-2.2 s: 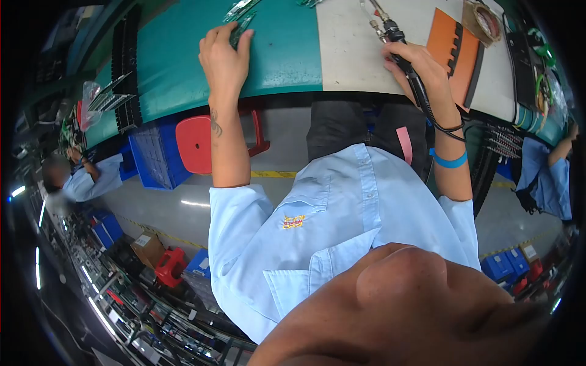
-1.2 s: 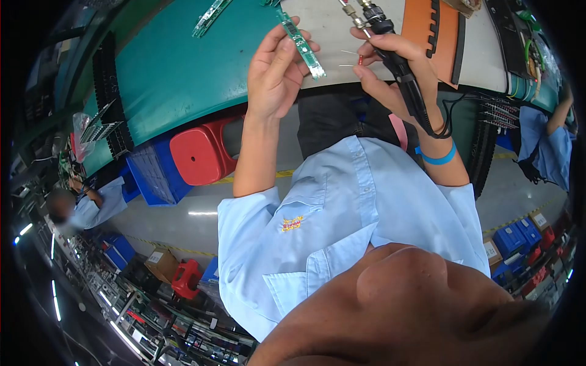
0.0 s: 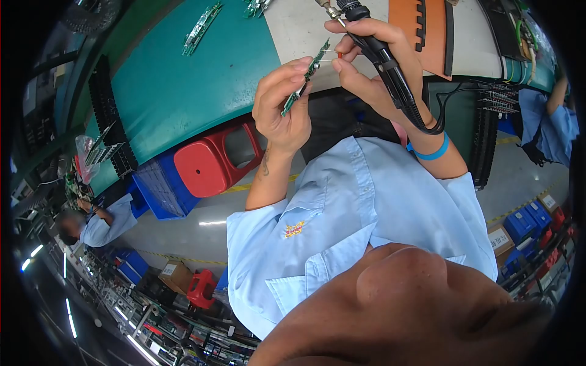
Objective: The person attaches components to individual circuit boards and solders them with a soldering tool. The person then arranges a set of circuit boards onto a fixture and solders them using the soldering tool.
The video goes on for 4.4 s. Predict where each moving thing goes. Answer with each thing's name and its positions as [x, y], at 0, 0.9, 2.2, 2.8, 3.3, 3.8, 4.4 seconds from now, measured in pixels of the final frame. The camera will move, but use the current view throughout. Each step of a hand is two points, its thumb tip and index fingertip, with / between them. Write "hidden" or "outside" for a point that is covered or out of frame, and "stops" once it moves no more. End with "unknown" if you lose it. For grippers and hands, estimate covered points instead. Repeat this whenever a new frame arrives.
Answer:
black soldering gun: [365, 32] [371, 36] [398, 53] [375, 93] [379, 94] [377, 101] [432, 50]
narrow green circuit board: [306, 77] [323, 80] [304, 69] [300, 66] [298, 66] [295, 66] [291, 66]
left hand: [311, 83]/[300, 80] [300, 87]/[297, 69] [304, 70]/[311, 51] [299, 63]/[304, 45] [296, 63]/[300, 44] unknown
right hand: [338, 64]/[347, 27] [336, 71]/[357, 37] [382, 86]/[392, 58] [375, 114]/[365, 96] [376, 115]/[368, 98] [374, 120]/[364, 104] [423, 59]/[430, 37]

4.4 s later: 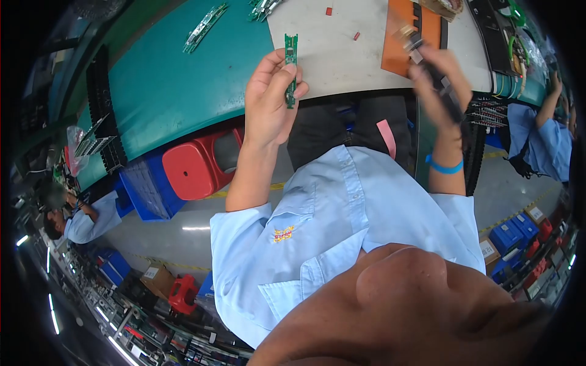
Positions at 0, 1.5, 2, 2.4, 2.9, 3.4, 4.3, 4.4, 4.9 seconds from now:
black soldering gun: [425, 62] [357, 24] [357, 30] [364, 30] [379, 29] [365, 54] [358, 55] [360, 55] [370, 53]
narrow green circuit board: hidden hidden [209, 19] [211, 20] [213, 50] [315, 75] [319, 79] [319, 79] [327, 80]
small red wire-lead component: [356, 36] hidden hidden hidden hidden [348, 62] [344, 64] [343, 64] [337, 65]
left hand: [293, 67]/[294, 49] outside [201, 28]/[197, 19] [207, 31]/[201, 22] [231, 46]/[225, 34] [308, 65]/[318, 50] [314, 69]/[323, 53] [316, 70]/[324, 53] [316, 75]/[327, 52]
right hand: [416, 71]/[424, 51] [356, 45]/[348, 19] [355, 49]/[345, 22] [357, 47]/[354, 22] [364, 46]/[370, 20] [346, 70]/[355, 43] [340, 74]/[348, 48] unknown

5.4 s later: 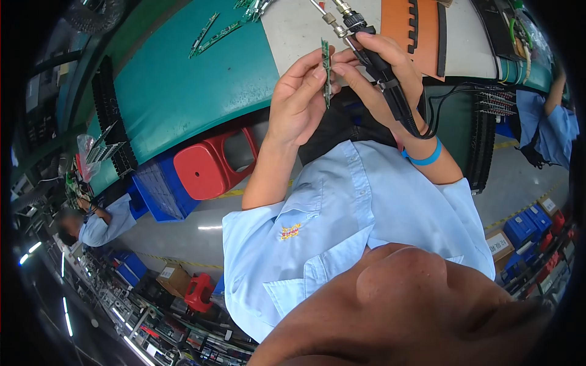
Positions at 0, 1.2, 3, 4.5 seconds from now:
black soldering gun: [368, 48] [383, 63] [372, 99] outside
narrow green circuit board: [327, 73] [307, 73] hidden hidden
left hand: [320, 72]/[331, 50] [297, 72]/[301, 55] unknown
right hand: [341, 68]/[355, 37] [367, 89]/[372, 62] [374, 121]/[363, 100] [320, 15]/outside

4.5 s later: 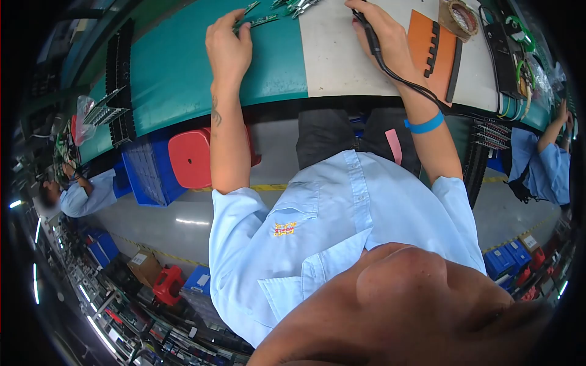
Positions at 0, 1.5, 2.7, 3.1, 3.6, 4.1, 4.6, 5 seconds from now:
black soldering gun: [358, 9] [385, 59] [389, 60] [382, 63] [380, 64] [385, 62] [388, 62] [396, 51]
narrow green circuit board: [256, 22] [305, 60] [343, 81] [344, 81] [344, 82] [344, 82] [348, 86] [348, 102]
small red wire-lead component: hidden hidden [366, 68] [360, 77] [359, 79] [361, 77] [362, 76] hidden
left hand: [246, 22]/[243, 9] [295, 61]/[281, 37] [339, 79]/[341, 61] [340, 78]/[341, 62] [341, 80]/[341, 62] [342, 81]/[341, 64] [343, 84]/[344, 67] [349, 92]/[354, 76]
right hand: [359, 27]/[349, 6] [381, 76]/[375, 60] [361, 79]/[370, 57] [360, 86]/[364, 65] [359, 88]/[363, 68] [361, 86]/[369, 64] [362, 86]/[373, 63] [362, 85]/[383, 56]

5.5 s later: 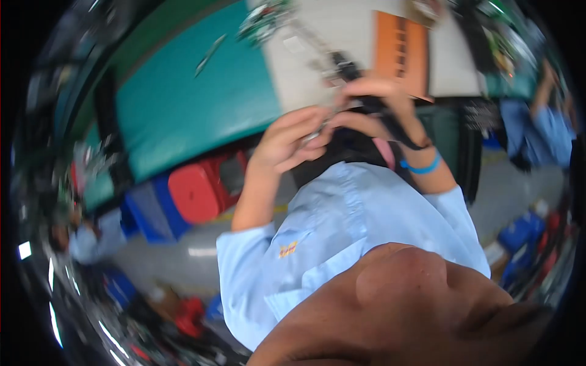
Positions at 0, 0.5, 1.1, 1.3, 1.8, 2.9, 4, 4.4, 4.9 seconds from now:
black soldering gun: [355, 81] [352, 86] [387, 109] [376, 114] [369, 115] [366, 121] [421, 33] [432, 14] [432, 14]
narrow green circuit board: [320, 126] [332, 121] [303, 89] [304, 89] [303, 90] [301, 89] hidden hidden hidden
left hand: [314, 120]/[330, 115] [326, 120]/[343, 105] [301, 87]/[307, 72] [302, 87]/[306, 71] [302, 86]/[304, 74] [300, 86]/[302, 73] [269, 16]/[264, 4] [299, 33]/[289, 11] [290, 72]/[276, 62]
right hand: [339, 124]/[343, 91] [349, 119]/[355, 90] [381, 129]/[379, 108] [375, 133]/[369, 114] [370, 131]/[360, 114] [367, 135]/[357, 121] [456, 24]/[440, 13] [511, 81]/[502, 61] [508, 68]/[511, 64]

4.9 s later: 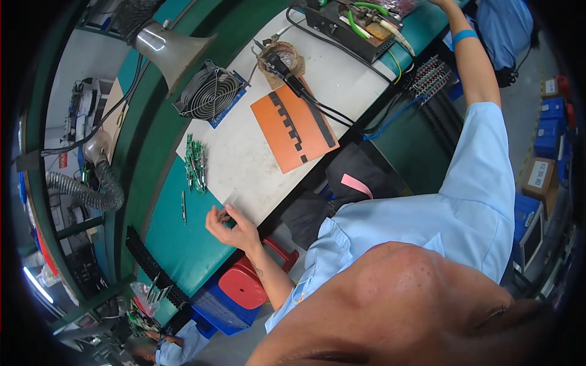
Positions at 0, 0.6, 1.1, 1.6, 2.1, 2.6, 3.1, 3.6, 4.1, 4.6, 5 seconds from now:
narrow green circuit board: [183, 207] [183, 207] [183, 207] [183, 207] [183, 207] [183, 207] [175, 209] [230, 196] [244, 202] [246, 203] [250, 204]
small red wire-lead component: hidden hidden hidden hidden hidden hidden hidden hidden [259, 197] [243, 198] [241, 198]
left hand: [226, 206]/[214, 205] [226, 206]/[217, 205] [225, 204]/[216, 204] [227, 203]/[217, 203] [229, 205]/[216, 204] [186, 215]/[172, 214] [177, 212]/[172, 209] [222, 207]/[215, 194] [235, 208]/[233, 193] [237, 209]/[239, 193] [239, 209]/[241, 193]
right hand: [401, 20]/[402, 11] [369, 106]/[357, 80] [346, 202]/[326, 176] [330, 209]/[308, 186] [352, 82]/[340, 62] outside outside [377, 41]/[371, 31] [263, 198]/[254, 193] [248, 200]/[236, 198] [250, 201]/[236, 200]

